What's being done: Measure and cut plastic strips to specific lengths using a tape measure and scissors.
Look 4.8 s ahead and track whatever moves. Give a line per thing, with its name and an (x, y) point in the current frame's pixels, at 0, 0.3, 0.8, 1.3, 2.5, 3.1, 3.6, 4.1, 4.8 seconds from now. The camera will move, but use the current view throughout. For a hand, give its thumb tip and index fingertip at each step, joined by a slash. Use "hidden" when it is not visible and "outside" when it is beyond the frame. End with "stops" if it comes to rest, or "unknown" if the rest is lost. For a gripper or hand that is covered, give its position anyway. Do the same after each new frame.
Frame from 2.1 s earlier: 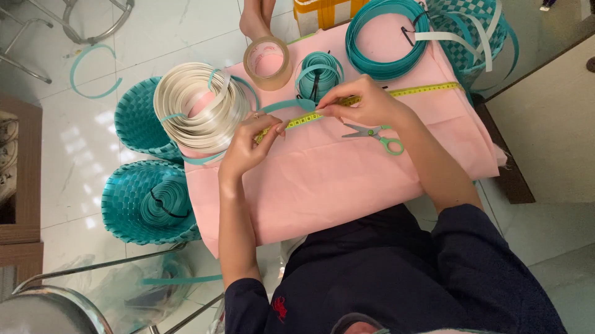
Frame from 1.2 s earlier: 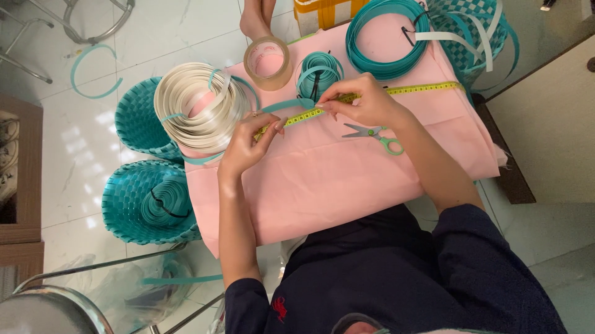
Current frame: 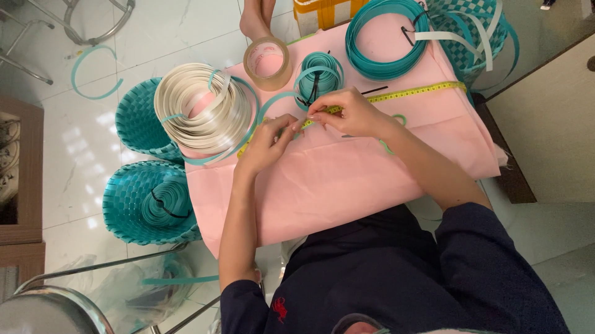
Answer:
yellow tape measure: (327, 110) (326, 113) (311, 126) (311, 123) (312, 119) (331, 115) (313, 127) stops
short teal plastic strip: (271, 102) (270, 103) (281, 110) (282, 109) (279, 104) (295, 142) stops
left hand: (299, 124)/(303, 131) (298, 127)/(302, 133) (292, 132)/(298, 136) (291, 130)/(297, 137) (282, 132)/(290, 137) (302, 133)/(307, 134) (292, 137)/(298, 139) (289, 138)/(296, 139) (297, 133)/(303, 136)
right hand: (311, 115)/(309, 116) (310, 119)/(308, 119) (321, 122)/(318, 123) (321, 119)/(319, 114) (321, 113)/(320, 112) (310, 125)/(308, 124) (320, 126)/(312, 122) (320, 119)/(310, 122) (315, 125)/(307, 126)

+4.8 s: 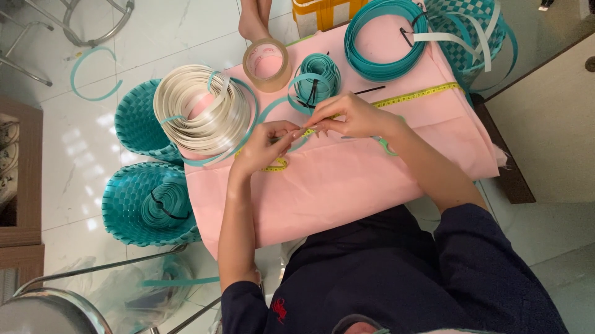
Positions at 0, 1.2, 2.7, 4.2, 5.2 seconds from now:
yellow tape measure: (311, 131) (322, 123) (318, 118) (328, 128) (333, 121)
green-handled scissors: (382, 141) (380, 136) (326, 168) (332, 161) (333, 161)
short teal plastic strip: (297, 144) (301, 146) (296, 139) (307, 149) (308, 153)
left hand: (296, 135)/(302, 137) (296, 132)/(305, 134) (292, 127)/(299, 129) (305, 137)/(313, 138) (306, 141)/(316, 147)
right hand: (314, 127)/(306, 128) (397, 153)/(395, 138) (328, 189)/(323, 172) (331, 179)/(329, 167) (331, 179)/(327, 167)

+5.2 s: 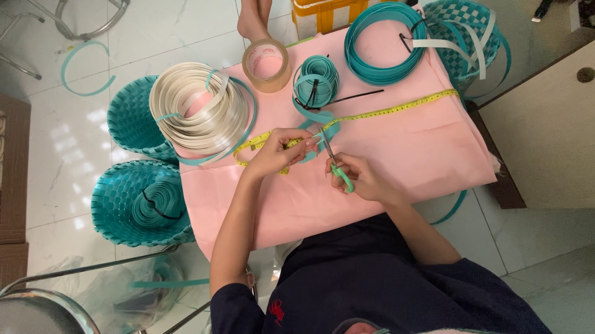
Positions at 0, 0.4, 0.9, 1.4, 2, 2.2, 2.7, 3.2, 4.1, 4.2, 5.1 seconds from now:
green-handled scissors: (334, 163) (333, 164) (333, 165) (333, 165) (333, 164) (333, 164) (333, 165) (334, 165) (348, 152) (347, 152) (342, 154)
short teal plastic strip: (310, 155) (311, 158) (315, 160) (316, 161) (316, 160) (316, 160) (316, 160) (316, 121) (249, 187) (275, 202) (227, 150)
left hand: (308, 143)/(318, 149) (312, 144)/(318, 153) (314, 148)/(318, 157) (314, 147)/(321, 156) (314, 146)/(322, 153) (314, 146)/(321, 154) (313, 148)/(321, 155) (320, 153)/(323, 142) (202, 188)/(207, 180) (216, 190)/(228, 182) (146, 172)/(167, 176)
right hand: (331, 182)/(327, 169) (330, 183)/(326, 170) (331, 183)/(328, 169) (328, 181)/(323, 165) (330, 180)/(325, 165) (330, 180)/(324, 163) (329, 182)/(325, 166) (336, 186)/(343, 152) (359, 170)/(352, 162) (354, 172)/(347, 169) (253, 78)/(235, 64)

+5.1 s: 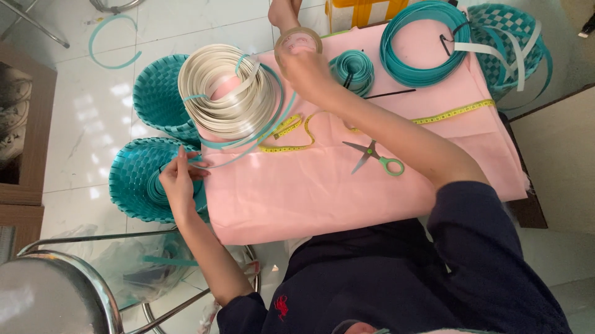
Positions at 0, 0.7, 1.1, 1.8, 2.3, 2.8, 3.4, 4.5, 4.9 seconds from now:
small coil of teal plastic strip: (352, 72) (352, 72) (352, 72) (352, 72) (352, 72) (352, 72) (352, 72) (355, 90) (355, 91)
short teal plastic strip: (265, 136) (259, 139) (255, 144) (259, 141) (248, 140) (322, 144) stops
left hand: (180, 149)/(199, 155) (184, 141)/(200, 148) (189, 142)/(201, 151) (194, 139)/(203, 149) (166, 116)/(181, 127) (273, 105)/(270, 90) (343, 102)/(333, 73) (345, 107)/(340, 105) (359, 110)/(353, 99)
right hand: (293, 66)/(277, 49) (278, 62)/(271, 57) (272, 50)/(259, 28) (278, 61)/(273, 64) (267, 53)/(256, 40) (395, 71)/(398, 76) (389, 97)/(395, 86) (468, 48)/(465, 36) (464, 51)/(414, 53)

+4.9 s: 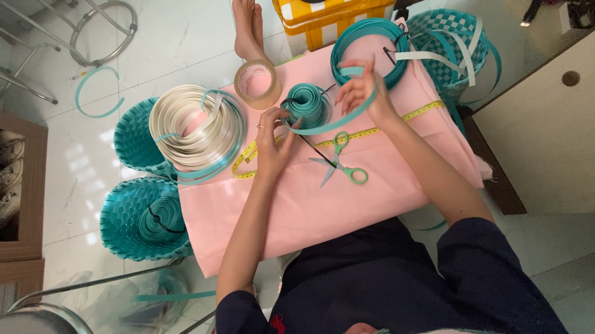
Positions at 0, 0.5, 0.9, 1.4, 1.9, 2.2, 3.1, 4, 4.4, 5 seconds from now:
left hand: (296, 124)/(288, 116) (290, 130)/(275, 101) (299, 134)/(279, 99) (330, 155)/(320, 121) (306, 140)/(308, 135) (318, 142)/(317, 140) (310, 138)/(305, 141) (312, 136)/(295, 119) (311, 137)/(315, 132) (288, 120)/(284, 119)
right hand: (373, 60)/(341, 67) (322, 116)/(326, 108) (323, 122)/(336, 113) (321, 108)/(328, 99) (350, 86)/(343, 93) (344, 98)/(337, 85) (413, 42)/(429, 17) (339, 106)/(343, 90) (343, 94)/(360, 72) (355, 74)/(357, 68)

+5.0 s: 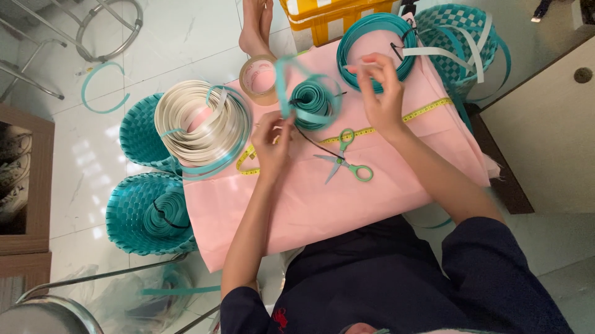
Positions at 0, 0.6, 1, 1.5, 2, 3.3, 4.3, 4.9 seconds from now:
small coil of teal plastic strip: (312, 103) (311, 104) (312, 106) (332, 120) (334, 120) (331, 120) (312, 74) (309, 90)
left hand: (292, 118)/(289, 117) (301, 121)/(295, 113) (252, 114)/(231, 98) (280, 120)/(255, 98) (294, 125)/(293, 115) (133, 149)/(135, 165) (261, 143)/(273, 149) (287, 140)/(288, 132)
right hand: (361, 71)/(362, 64) (346, 85)/(342, 84) (352, 83)/(348, 66) (350, 95)/(351, 78) (380, 61)/(383, 54) (432, 35)/(424, 33) (303, 92)/(296, 64) (290, 137)/(279, 125)

